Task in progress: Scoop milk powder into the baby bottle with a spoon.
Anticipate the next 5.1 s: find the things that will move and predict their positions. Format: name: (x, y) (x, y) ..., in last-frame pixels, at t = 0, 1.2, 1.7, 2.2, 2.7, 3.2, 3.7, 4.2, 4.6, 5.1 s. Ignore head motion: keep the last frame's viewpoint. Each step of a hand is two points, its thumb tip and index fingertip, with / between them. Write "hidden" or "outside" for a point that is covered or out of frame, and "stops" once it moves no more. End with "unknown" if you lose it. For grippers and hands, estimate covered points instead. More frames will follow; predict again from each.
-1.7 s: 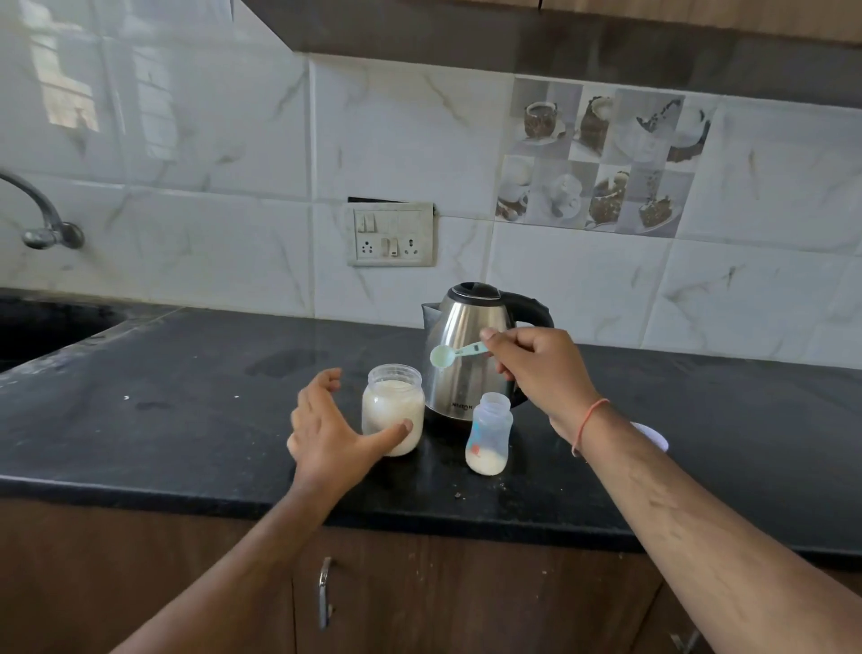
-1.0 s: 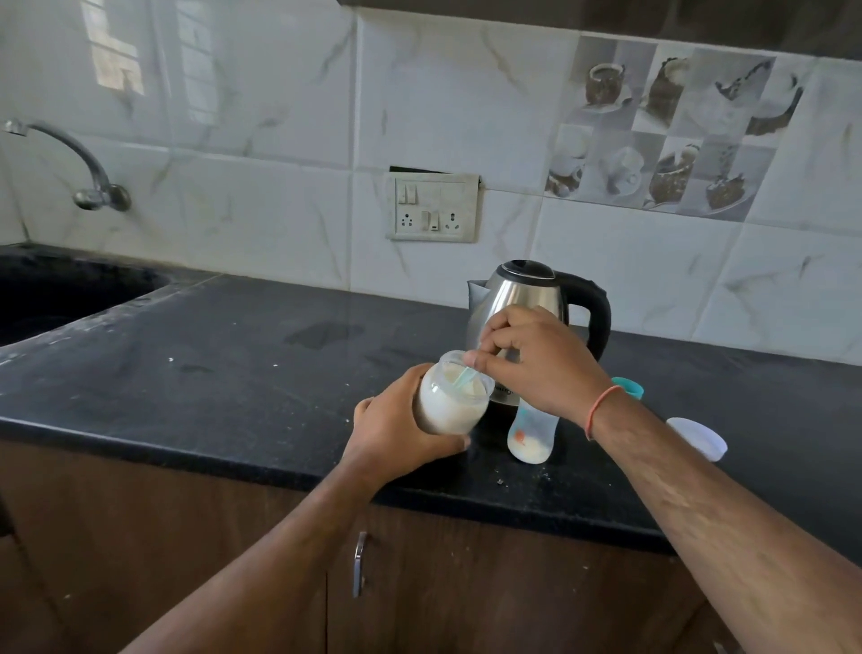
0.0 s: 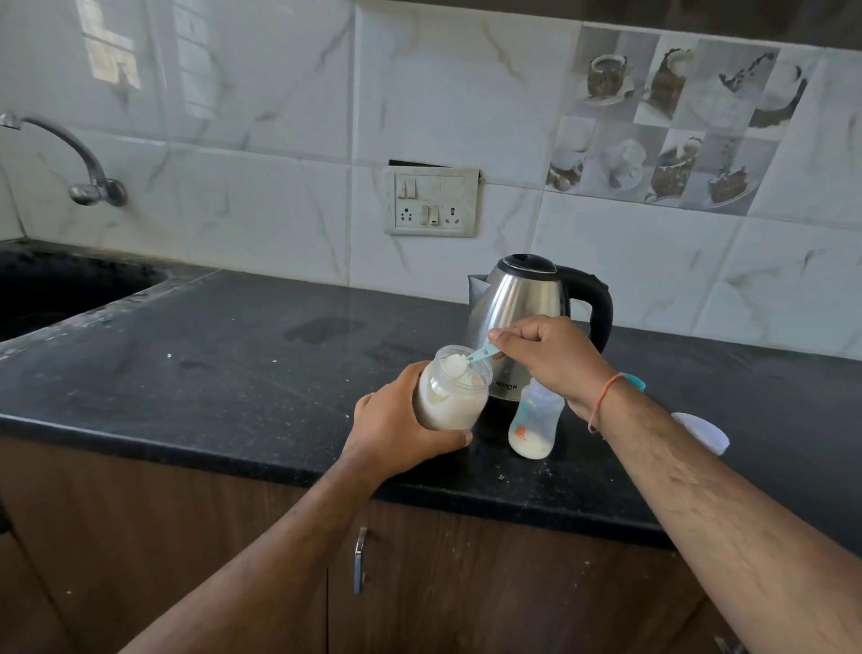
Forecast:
mint green measuring spoon: (474, 357) (588, 359) (573, 368) (552, 378) (549, 380) (550, 379) (553, 381) (577, 355) (528, 337) (447, 355)
milk powder jar: (453, 391) (432, 384) stops
left hand: (472, 438)/(441, 368) (552, 430)/(516, 370) (550, 437)/(529, 393) (551, 434)/(528, 389) (549, 434)/(527, 387) (548, 434)/(527, 386) (546, 431)/(524, 381) (550, 428)/(527, 389) (459, 412)/(415, 380) (459, 404)/(401, 351)
right hand: (492, 329)/(492, 353) (615, 332)/(609, 361) (600, 340)/(599, 370) (562, 360)/(578, 375) (563, 368)/(570, 375) (564, 365)/(568, 375) (568, 362)/(573, 381) (612, 340)/(599, 367) (568, 311)/(560, 348) (450, 327)/(462, 354)

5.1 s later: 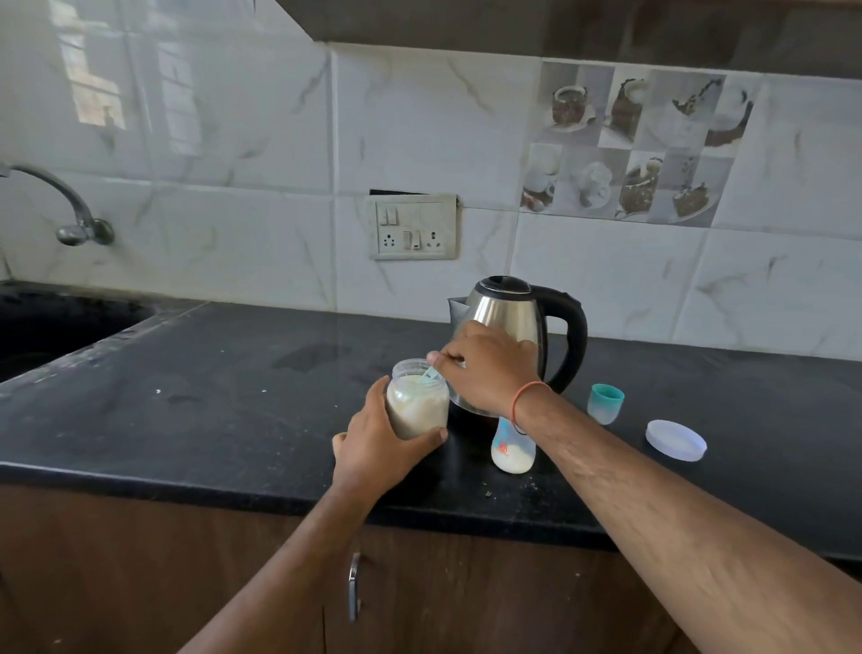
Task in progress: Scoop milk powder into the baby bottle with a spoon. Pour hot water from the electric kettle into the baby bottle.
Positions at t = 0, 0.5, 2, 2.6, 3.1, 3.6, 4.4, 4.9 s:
mint green measuring spoon: (431, 376) (349, 360) stops
milk powder jar: (418, 402) (416, 401) (334, 394) stops
baby bottle: (515, 442) (515, 442) (465, 430) (464, 424) (459, 420) (441, 403) (443, 401) (449, 400)
steel electric kettle: (502, 337) (502, 337) (502, 337) (502, 337) (501, 351) (506, 356) (557, 392) (563, 391)
left hand: (444, 424)/(387, 375) (440, 424)/(392, 386) (422, 430)/(398, 367) (476, 450)/(456, 429) (474, 448)/(452, 425) (456, 423)/(442, 401) (454, 418)/(443, 410) (461, 421)/(448, 396)
right hand: (431, 350)/(444, 374) (533, 396)/(558, 364) (469, 441)/(486, 403) (593, 370)/(598, 357) (588, 307)/(556, 332) (604, 302)/(575, 353) (666, 314)/(642, 377) (654, 287)/(646, 353)

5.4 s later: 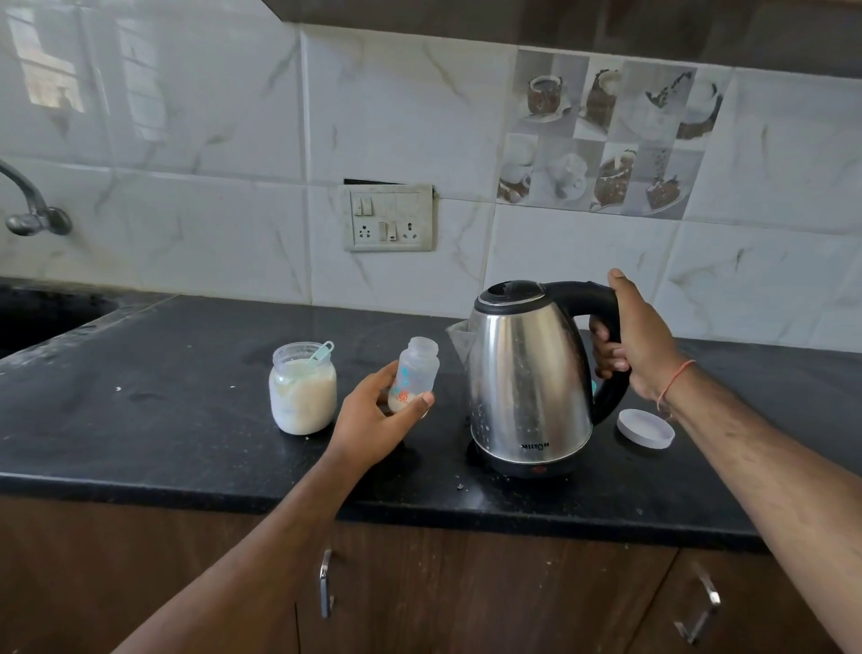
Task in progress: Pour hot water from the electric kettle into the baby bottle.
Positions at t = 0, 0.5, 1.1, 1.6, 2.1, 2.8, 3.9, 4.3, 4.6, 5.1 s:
steel electric kettle: (527, 379) (519, 375) (515, 374) (511, 372) (510, 373) stops
right hand: (611, 273)/(608, 337) (595, 266)/(596, 328) (583, 263)/(589, 321) (577, 260)/(583, 318) (573, 257)/(580, 316) (568, 255)/(576, 314) stops

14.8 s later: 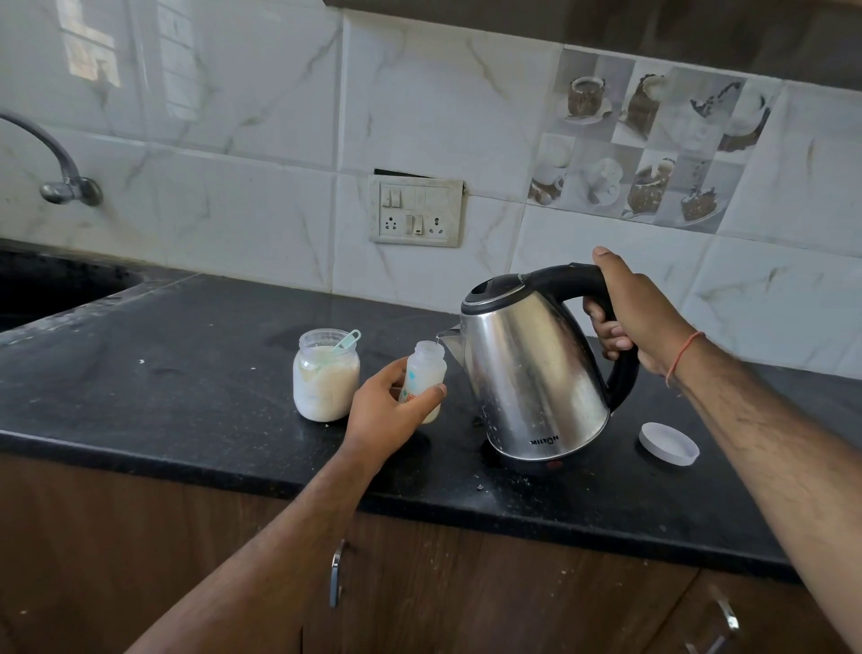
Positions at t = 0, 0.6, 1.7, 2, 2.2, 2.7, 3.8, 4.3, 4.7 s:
steel electric kettle: (532, 372) (531, 373) (531, 373) (531, 373) (531, 373) (539, 375) (558, 394) (541, 382) (520, 366)
right hand: (597, 252)/(602, 315) (596, 253)/(602, 314) (596, 252)/(602, 314) (596, 252)/(601, 314) (597, 252)/(603, 315) (617, 261)/(616, 325) (682, 336)/(653, 382) (663, 331)/(633, 372) (633, 322)/(606, 356)

